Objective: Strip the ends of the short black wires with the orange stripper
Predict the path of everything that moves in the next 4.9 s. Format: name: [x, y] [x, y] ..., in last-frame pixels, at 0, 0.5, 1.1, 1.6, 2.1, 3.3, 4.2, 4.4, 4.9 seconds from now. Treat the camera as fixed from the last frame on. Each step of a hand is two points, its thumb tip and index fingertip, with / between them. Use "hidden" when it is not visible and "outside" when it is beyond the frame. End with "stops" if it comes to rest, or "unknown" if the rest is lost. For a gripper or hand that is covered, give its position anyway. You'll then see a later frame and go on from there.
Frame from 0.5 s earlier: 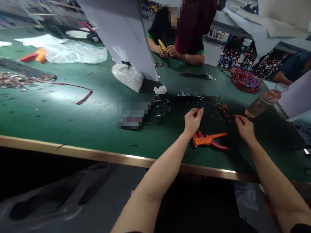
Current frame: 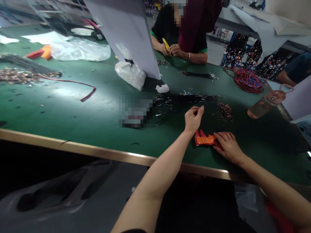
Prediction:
orange and red wire stripper: [208, 140] [224, 117] [219, 117] [220, 117] [221, 117] [244, 113] [234, 115] [222, 118] [216, 121]
short black wire: [193, 108] [187, 108] [191, 112] [195, 115] [197, 117] [193, 111] [191, 108] [188, 107] [190, 105]
left hand: [204, 106]/[204, 113] [198, 103]/[199, 111] [204, 107]/[204, 114] [211, 112]/[210, 116] [215, 114]/[214, 117] [207, 108]/[206, 112] [206, 107]/[199, 108] [202, 103]/[196, 106] [204, 105]/[198, 105]
right hand: [214, 144]/[212, 134] [216, 125]/[215, 122] [210, 127]/[210, 123] [211, 126]/[209, 122] [215, 126]/[214, 124] [234, 117]/[232, 116] [224, 120]/[224, 117] [218, 125]/[214, 123] [214, 131]/[208, 129]

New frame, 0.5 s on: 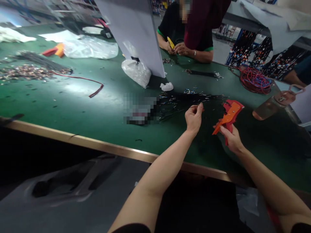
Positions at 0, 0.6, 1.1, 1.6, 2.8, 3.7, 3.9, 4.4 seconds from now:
orange and red wire stripper: [229, 118] [223, 118] [224, 118] [226, 118] [250, 114] [239, 116] [226, 118] [220, 122]
short black wire: [191, 107] [195, 111] [199, 115] [200, 117] [197, 111] [195, 108] [192, 106] [194, 104]
left hand: [202, 103]/[203, 110] [209, 106]/[208, 113] [216, 112]/[214, 116] [219, 114]/[218, 118] [211, 107]/[210, 112] [210, 106]/[203, 108] [206, 102]/[200, 106] [208, 105]/[203, 105]
right hand: [220, 126]/[219, 122] [214, 127]/[213, 123] [215, 127]/[213, 123] [219, 127]/[217, 125] [239, 118]/[236, 117] [228, 121]/[229, 117] [222, 126]/[218, 124] [218, 132]/[211, 129]

